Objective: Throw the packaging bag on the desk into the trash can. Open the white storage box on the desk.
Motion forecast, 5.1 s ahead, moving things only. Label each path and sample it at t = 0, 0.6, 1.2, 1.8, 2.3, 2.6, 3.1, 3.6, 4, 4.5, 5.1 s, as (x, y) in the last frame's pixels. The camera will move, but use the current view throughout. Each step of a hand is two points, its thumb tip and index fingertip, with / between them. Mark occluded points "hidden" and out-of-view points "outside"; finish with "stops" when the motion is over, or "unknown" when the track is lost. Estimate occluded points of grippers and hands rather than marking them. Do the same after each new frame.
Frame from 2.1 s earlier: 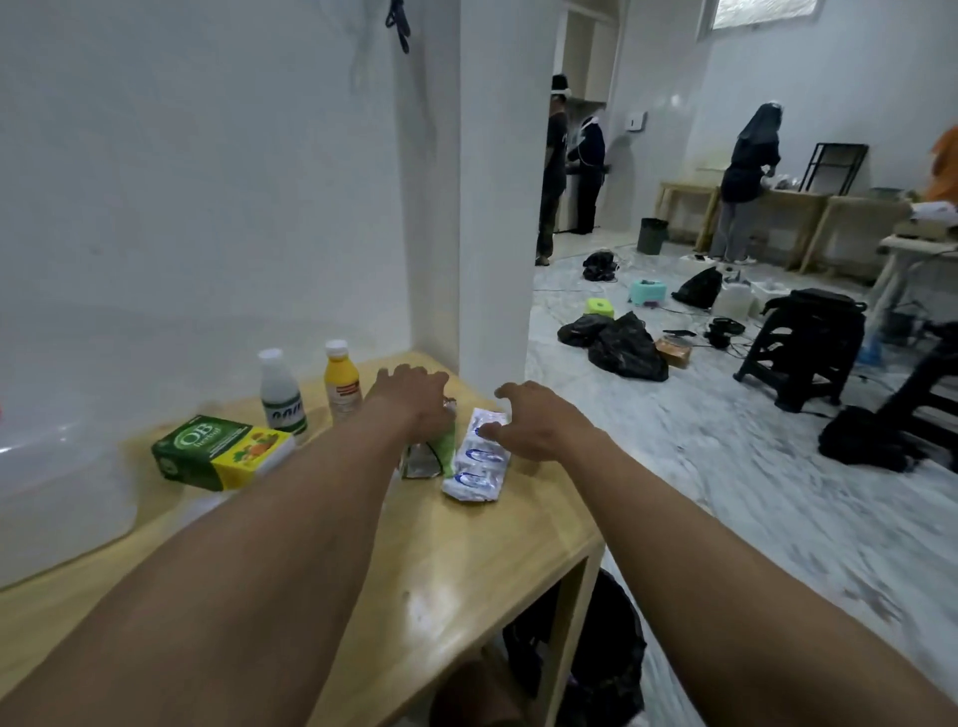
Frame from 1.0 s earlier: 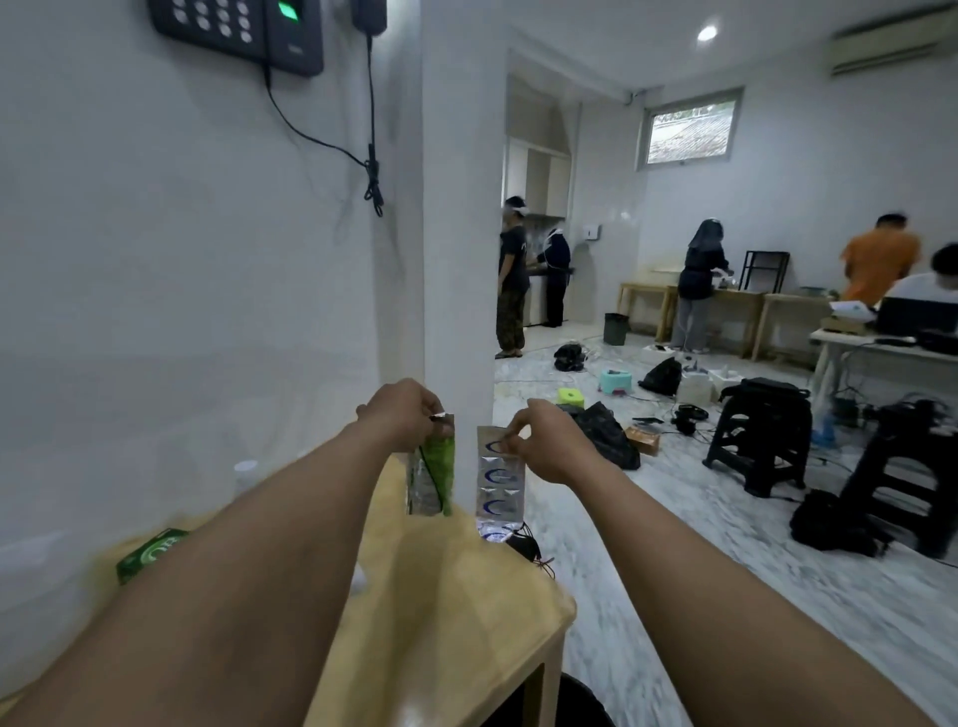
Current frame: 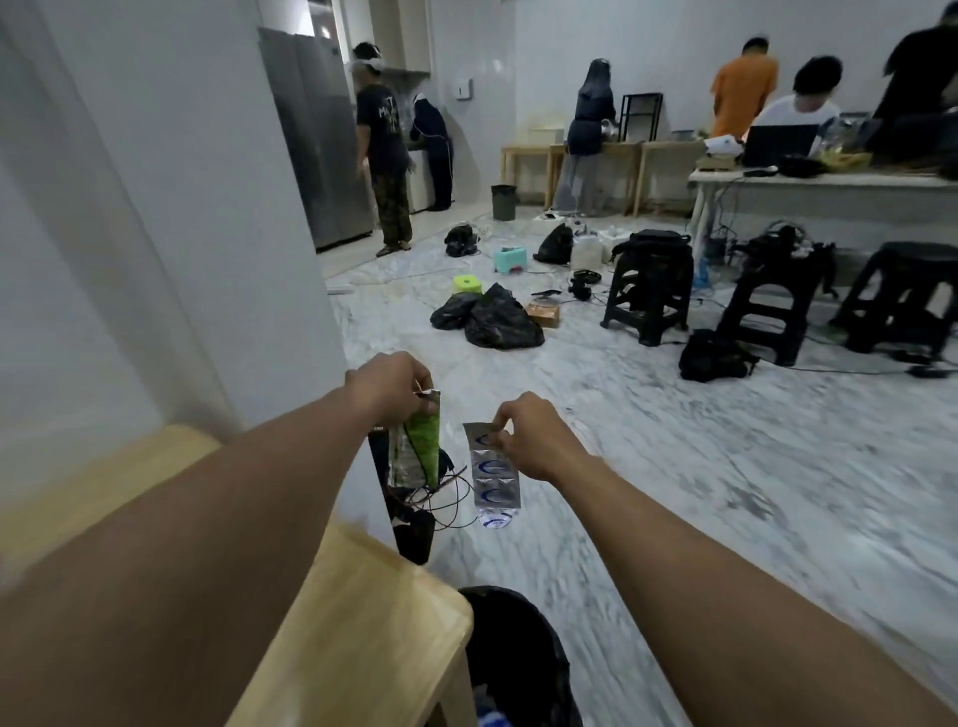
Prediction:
green and silver foil packet: (415, 445) (446, 516) (473, 660) hidden hidden hidden hidden hidden hidden hidden hidden
silver and blue foil strip: (494, 475) (510, 581) hidden hidden hidden hidden hidden hidden hidden hidden hidden
left hand: (438, 407)/(429, 399) (460, 483)/(462, 483) (463, 514)/(451, 498) (359, 421)/(340, 386) outside unknown
right hand: (499, 430)/(496, 430) (521, 546)/(518, 554) (523, 517)/(510, 500) (418, 405)/(427, 372) outside outside unknown

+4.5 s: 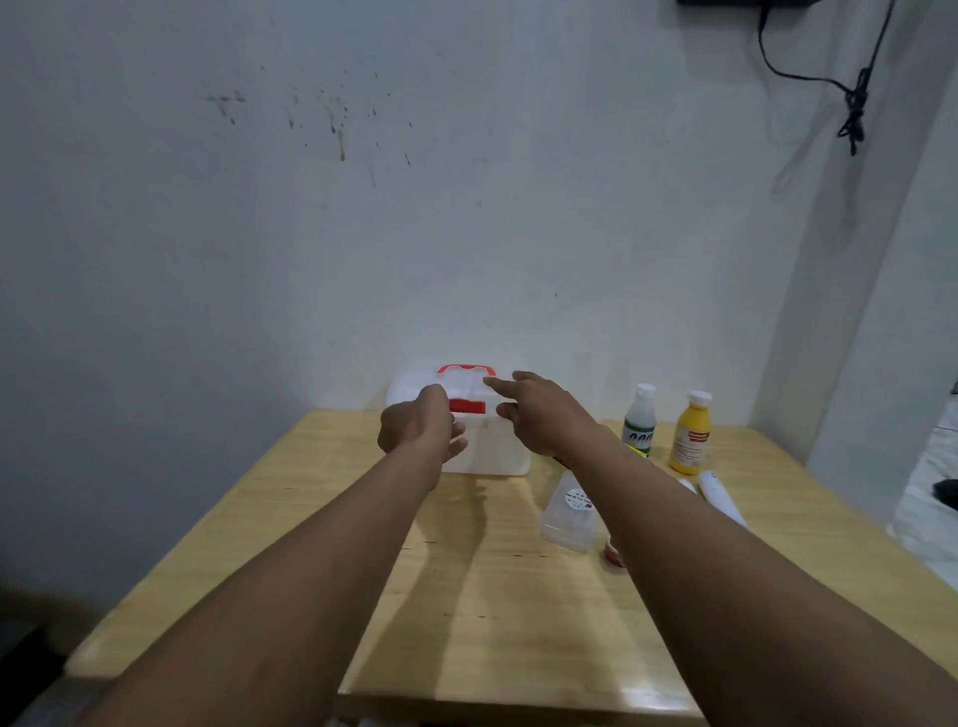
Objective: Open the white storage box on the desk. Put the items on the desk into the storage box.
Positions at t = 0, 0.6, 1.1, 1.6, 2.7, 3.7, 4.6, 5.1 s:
green and yellow carton: (617, 452) (617, 452) (617, 452) (617, 452) (617, 452) (617, 452) (575, 441) (575, 381)
left hand: (438, 409)/(444, 414) (452, 393)/(386, 369) (445, 383)/(391, 368) (411, 321)/(377, 339) (404, 339)/(389, 320) (473, 363)/(462, 340) (487, 423)/(467, 390) (467, 409)/(447, 376)
right hand: (506, 402)/(489, 367) (505, 406)/(508, 370) (508, 414)/(532, 368) (505, 349)/(532, 337) (517, 359)/(541, 325) (560, 398)/(561, 378) (586, 453)/(590, 430) (585, 397)/(600, 366)

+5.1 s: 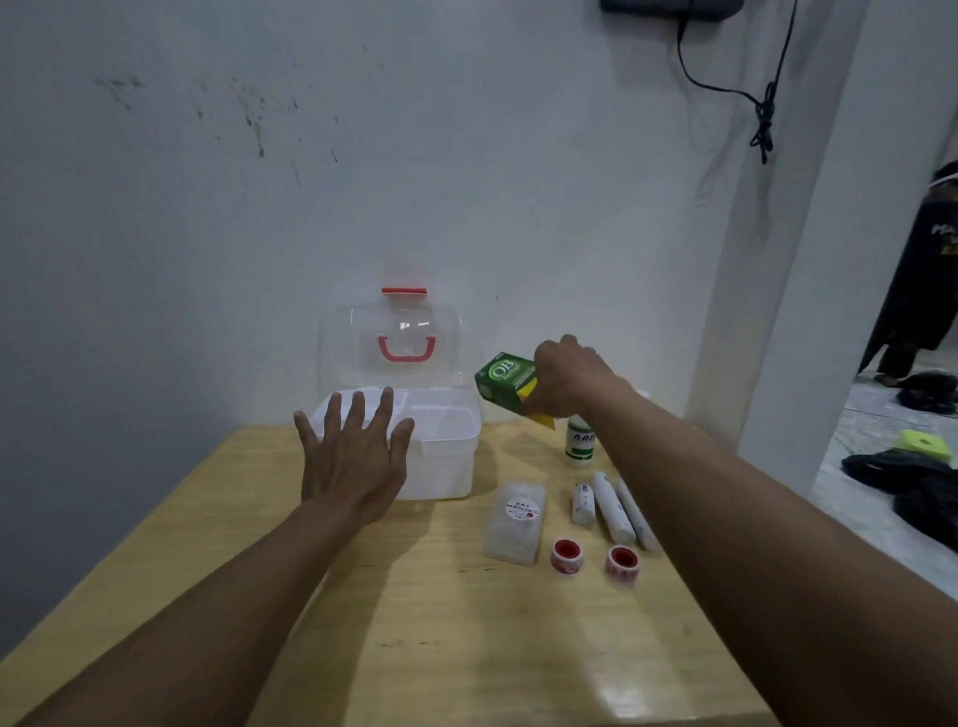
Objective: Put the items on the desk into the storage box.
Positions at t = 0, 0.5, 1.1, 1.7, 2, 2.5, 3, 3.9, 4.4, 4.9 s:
green and yellow carton: (516, 387) (444, 402) (415, 416) (413, 429) stops
clear plastic case with round label: (516, 522) (516, 522) (516, 522) (516, 522) (516, 522) (516, 522) (516, 522) (516, 522) (498, 520) (537, 480)
left hand: (405, 421)/(385, 386) (384, 418)/(371, 390) (375, 405)/(364, 383) (373, 415)/(370, 393) (375, 415)/(369, 395) (375, 416)/(367, 396) (378, 410)/(369, 389) (399, 426)/(391, 403) stops
right hand: (527, 402)/(542, 370) (472, 392)/(492, 380) (432, 430)/(441, 403) (438, 432)/(441, 421) (431, 438)/(436, 425) (426, 421)/(430, 423) (400, 387)/(418, 372) (511, 478)/(520, 470) (470, 501)/(505, 498) (506, 477)/(532, 464)

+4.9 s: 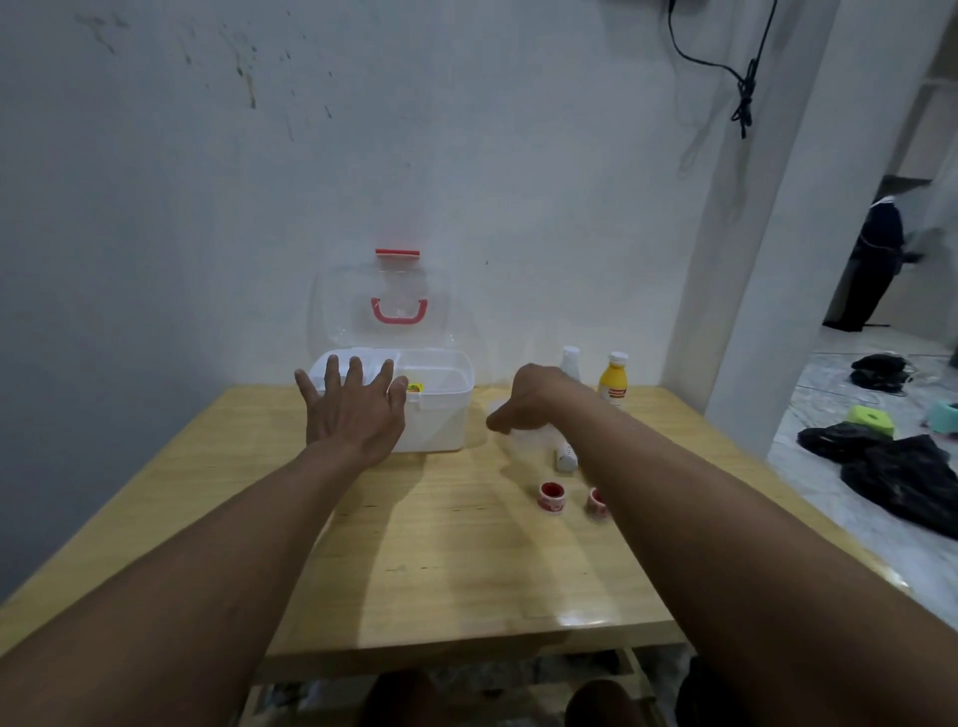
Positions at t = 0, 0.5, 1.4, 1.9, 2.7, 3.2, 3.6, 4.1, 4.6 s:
clear plastic case with round label: (525, 429) (456, 348) (446, 371) (426, 384) hidden hidden hidden hidden hidden
left hand: (398, 379)/(386, 358) (379, 361)/(369, 342) (365, 363)/(363, 343) (366, 364)/(362, 343) (365, 364)/(360, 344) (352, 357)/(342, 338) (344, 362)/(333, 347) stops
right hand: (498, 426)/(521, 414) (471, 366)/(476, 335) (452, 371)/(453, 352) (435, 390)/(434, 376) (434, 384)/(428, 372) (379, 343)/(400, 340) (366, 343)/(390, 349) (371, 345)/(392, 339) (369, 342)/(396, 346)

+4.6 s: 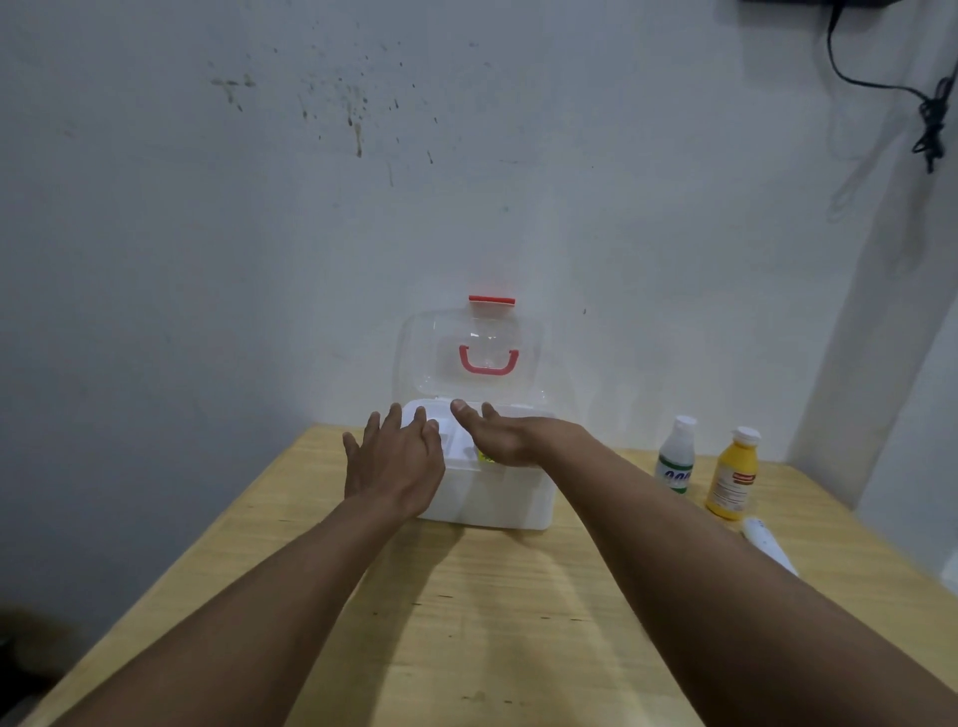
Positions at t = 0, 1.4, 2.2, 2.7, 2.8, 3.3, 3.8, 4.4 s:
red and white tape roll: (665, 617) (665, 617) (665, 617) (665, 617) (665, 617) (671, 622) (677, 626) (620, 545)
red and white tape roll: (731, 637) (731, 637) (731, 637) (731, 637) (731, 637) (731, 637) (738, 638) (695, 541)
left hand: (427, 422)/(419, 405) (429, 420)/(421, 409) (429, 421)/(422, 411) (496, 419)/(488, 398) (535, 436)/(528, 409) (695, 607)/(662, 546) (697, 629)/(664, 599) (633, 545)/(610, 536)
right hand: (455, 400)/(480, 401) (457, 382)/(479, 385) (467, 381)/(491, 386) (573, 393)/(565, 400) (607, 413)/(595, 395) (723, 589)/(706, 545) (741, 646)/(730, 609) (688, 556)/(708, 548)

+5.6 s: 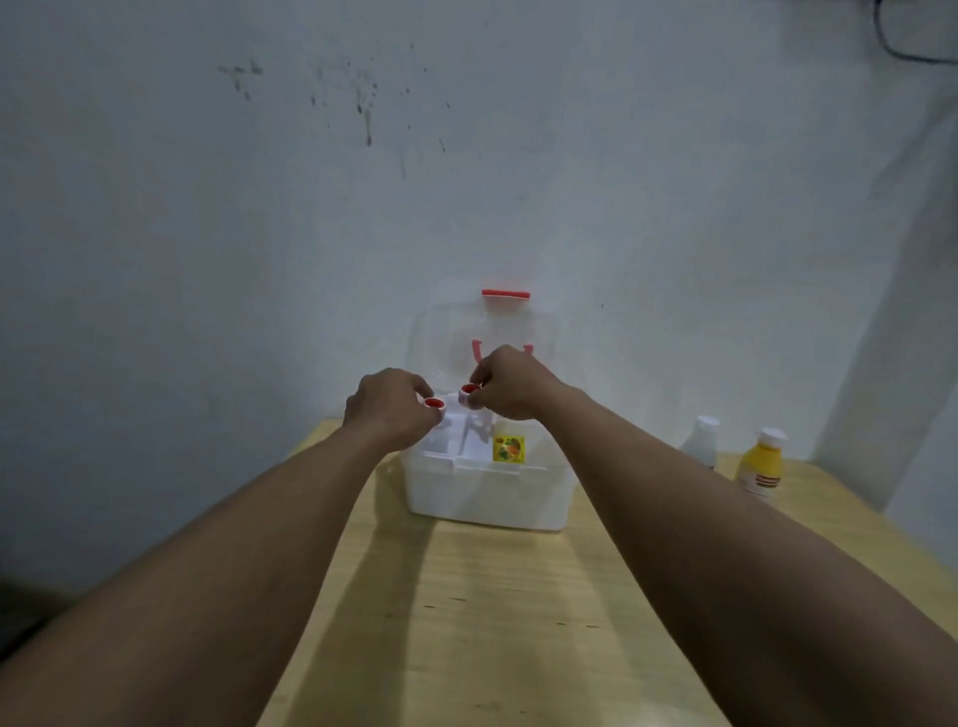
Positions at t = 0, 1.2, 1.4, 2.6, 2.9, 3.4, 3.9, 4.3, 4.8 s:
red and white tape roll: (470, 393) (451, 412) (454, 413) stops
short white gauze roll: (699, 558) (699, 558) (699, 558) (699, 558) (702, 550) (678, 529) (612, 411) (492, 369) hidden
long white gauze roll: (747, 584) (747, 584) (747, 584) (747, 584) (754, 583) (745, 570) (679, 438) (562, 400) (485, 417)
left hand: (448, 408)/(431, 396) (443, 412)/(424, 410) (446, 414)/(426, 409) (711, 539)/(679, 526) (716, 546)/(672, 551) (685, 525)/(649, 551) (624, 413)/(603, 443) (501, 371)/(483, 399) (442, 421)/(413, 422)
right hand: (460, 398)/(471, 393) (447, 414)/(464, 408) (458, 403)/(470, 392) (769, 543)/(767, 531) (732, 568)/(761, 562) (725, 552)/(770, 561) (696, 449)/(712, 462) (559, 390)/(596, 406) (495, 409)/(522, 413)

